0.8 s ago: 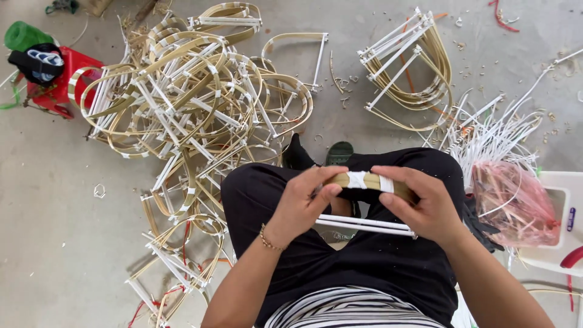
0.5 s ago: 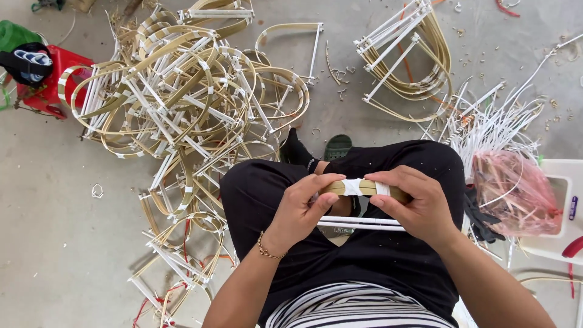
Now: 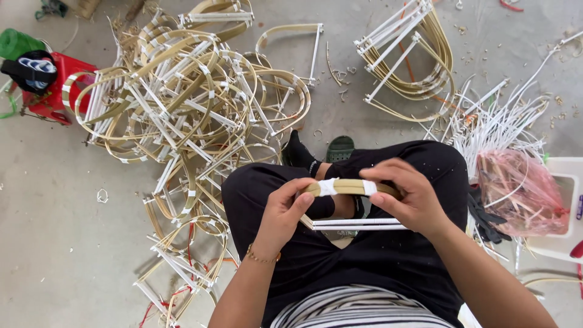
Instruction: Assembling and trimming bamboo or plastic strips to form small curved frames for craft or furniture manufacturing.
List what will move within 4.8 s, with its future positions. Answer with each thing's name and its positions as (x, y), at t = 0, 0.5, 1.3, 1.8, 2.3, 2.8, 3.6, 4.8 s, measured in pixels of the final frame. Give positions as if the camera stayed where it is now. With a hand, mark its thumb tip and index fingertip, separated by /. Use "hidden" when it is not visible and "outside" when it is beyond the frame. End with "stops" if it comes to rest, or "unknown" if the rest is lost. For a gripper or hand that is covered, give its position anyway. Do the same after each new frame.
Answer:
curved bamboo frame with white crossbars: (351, 202) (342, 204) (351, 217) (333, 216) (231, 221) (255, 227) (316, 286) (350, 290)
red-handled pruning shears: (578, 250) (578, 250) (578, 250) (578, 250) (578, 250) (578, 250) (426, 235) (414, 248)
left hand: (311, 196)/(317, 187) (339, 267)/(327, 250) (268, 180)/(273, 169) (253, 174)/(250, 155) (296, 172)/(304, 184) (316, 195)/(320, 207) (370, 204)/(378, 209) (379, 212)/(388, 204)
right hand: (372, 197)/(367, 175) (416, 144)/(397, 159) (394, 230)/(396, 238) (392, 216)/(369, 212) (459, 215)/(474, 207) (539, 223)/outside (432, 259)/(432, 244) (433, 277)/(415, 216)

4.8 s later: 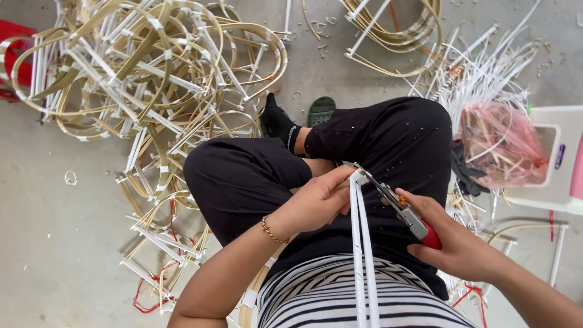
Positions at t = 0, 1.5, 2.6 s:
curved bamboo frame with white crossbars: (337, 255) (152, 109) (283, 94)
red-handled pruning shears: (401, 208) (503, 175) hidden
left hand: (353, 189)/(364, 177) (95, 120)/(97, 119) (246, 160)/(235, 150)
right hand: (412, 250)/(395, 187) (474, 201)/(482, 187) (347, 106)/(349, 97)

